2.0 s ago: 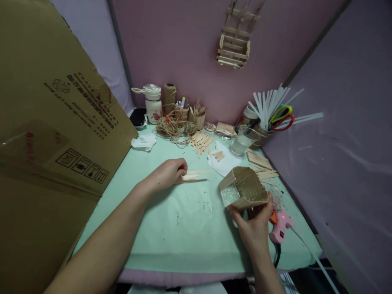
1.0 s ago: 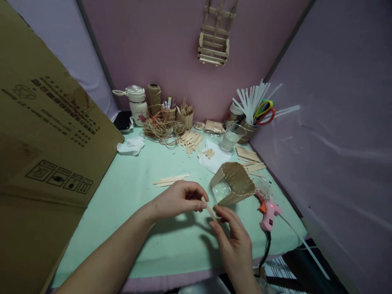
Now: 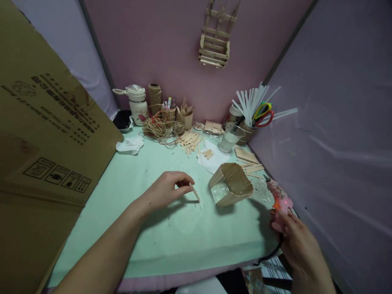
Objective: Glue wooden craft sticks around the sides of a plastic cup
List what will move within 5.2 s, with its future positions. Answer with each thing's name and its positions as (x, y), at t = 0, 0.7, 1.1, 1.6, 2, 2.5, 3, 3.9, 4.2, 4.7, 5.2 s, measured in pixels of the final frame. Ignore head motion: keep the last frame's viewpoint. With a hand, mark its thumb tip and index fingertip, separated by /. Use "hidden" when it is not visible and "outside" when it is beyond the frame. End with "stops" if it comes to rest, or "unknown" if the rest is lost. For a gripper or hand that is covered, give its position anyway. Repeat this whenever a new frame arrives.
pink hot glue gun: (281, 205) (247, 224) (222, 219) (216, 220) (216, 219) (221, 219) (226, 220) (244, 225) (287, 218) (267, 207) (276, 208)
wooden craft stick: (195, 192) (193, 198) (185, 201) (189, 203) (189, 203) (187, 202) (187, 203) (190, 201) (190, 197) (193, 193) (198, 201)
left hand: (193, 186)/(194, 187) (187, 195)/(189, 195) (179, 200)/(182, 199) (180, 201)/(183, 202) (180, 201)/(183, 202) (178, 202)/(183, 202) (178, 202)/(182, 202) (178, 199)/(182, 199) (179, 196)/(182, 195) (183, 194)/(186, 194) (190, 203)/(195, 204)
right hand: (275, 209)/(275, 210) (240, 237)/(234, 228) (217, 233)/(212, 227) (212, 230)/(208, 225) (212, 230)/(208, 223) (216, 229)/(212, 225) (221, 231)/(218, 222) (238, 235)/(232, 229) (275, 213)/(267, 213) (264, 212)/(267, 209) (194, 209)/(194, 212)

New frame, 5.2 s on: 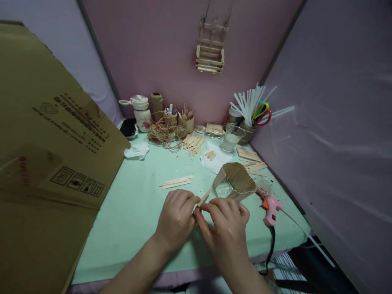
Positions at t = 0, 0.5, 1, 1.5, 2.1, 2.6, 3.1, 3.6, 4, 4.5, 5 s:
wooden craft stick: (203, 199) (216, 201) (234, 204) (224, 199) (221, 196) stops
left hand: (195, 202)/(200, 203) (207, 190)/(214, 175) (219, 172)/(218, 175) (221, 181)/(220, 186) (221, 183)/(218, 187) (221, 183)/(219, 187) (221, 183)/(220, 187) (220, 183)/(219, 187) (223, 185)/(219, 187) (224, 189)/(225, 192) (225, 189)/(225, 192)
right hand: (199, 207)/(200, 209) (224, 208)/(224, 211) (247, 208)/(245, 210) (235, 198)/(238, 201) (228, 193)/(232, 197) (229, 191)/(232, 195) (229, 188)/(233, 193) (229, 187)/(233, 192) (229, 187)/(232, 191) (228, 187)/(232, 191) (234, 195)/(239, 188)

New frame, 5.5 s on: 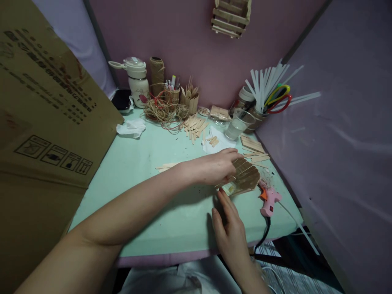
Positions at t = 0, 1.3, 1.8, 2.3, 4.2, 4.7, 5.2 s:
left hand: (225, 177)/(222, 183) (219, 187)/(235, 161) (220, 187)/(233, 162) unknown
right hand: (216, 209)/(218, 191) (214, 201)/(211, 193) (217, 199)/(213, 194) (227, 207)/(223, 203) (233, 182)/(236, 183) (233, 182)/(236, 182) (235, 188)/(269, 167)

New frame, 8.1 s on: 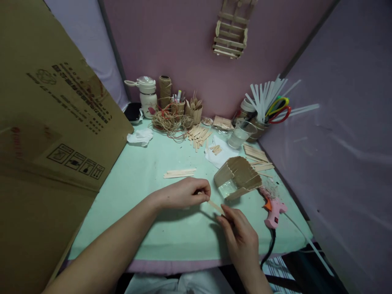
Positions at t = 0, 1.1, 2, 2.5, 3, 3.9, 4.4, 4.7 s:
pink hot glue gun: (274, 208) (274, 207) (303, 217) (239, 219) (228, 216) (233, 216) (239, 215) (238, 214)
wooden craft stick: (214, 206) (215, 196) (207, 193) (200, 197) stops
left hand: (205, 198)/(207, 201) (214, 190)/(212, 189) (201, 191)/(202, 191) (191, 198)/(193, 197) stops
right hand: (220, 217)/(220, 207) (268, 207)/(275, 216) (297, 217)/(280, 216) (230, 228)/(222, 220) (223, 225)/(217, 226) (227, 222)/(222, 217) (233, 221)/(227, 216) (233, 221)/(228, 220)

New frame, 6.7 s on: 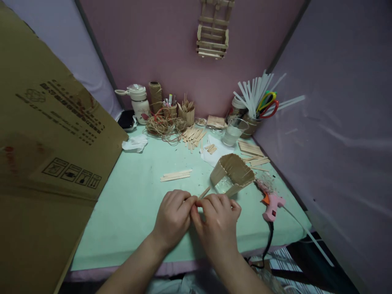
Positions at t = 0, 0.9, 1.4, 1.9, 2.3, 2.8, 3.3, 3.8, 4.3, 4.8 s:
wooden craft stick: (203, 194) (231, 205) (228, 200) (223, 195) (223, 193) stops
left hand: (191, 201)/(198, 200) (220, 169)/(225, 172) (224, 181)/(220, 184) (226, 180)/(225, 184) (227, 179)/(228, 183) (228, 178)/(229, 184) (227, 178)/(227, 182) (228, 182)/(228, 183) (233, 186)/(227, 185) (231, 184)/(226, 187)
right hand: (197, 201)/(196, 206) (248, 209)/(246, 213) (240, 197)/(241, 201) (232, 189)/(236, 196) (232, 187)/(236, 195) (232, 185)/(236, 194) (234, 183)/(236, 190) stops

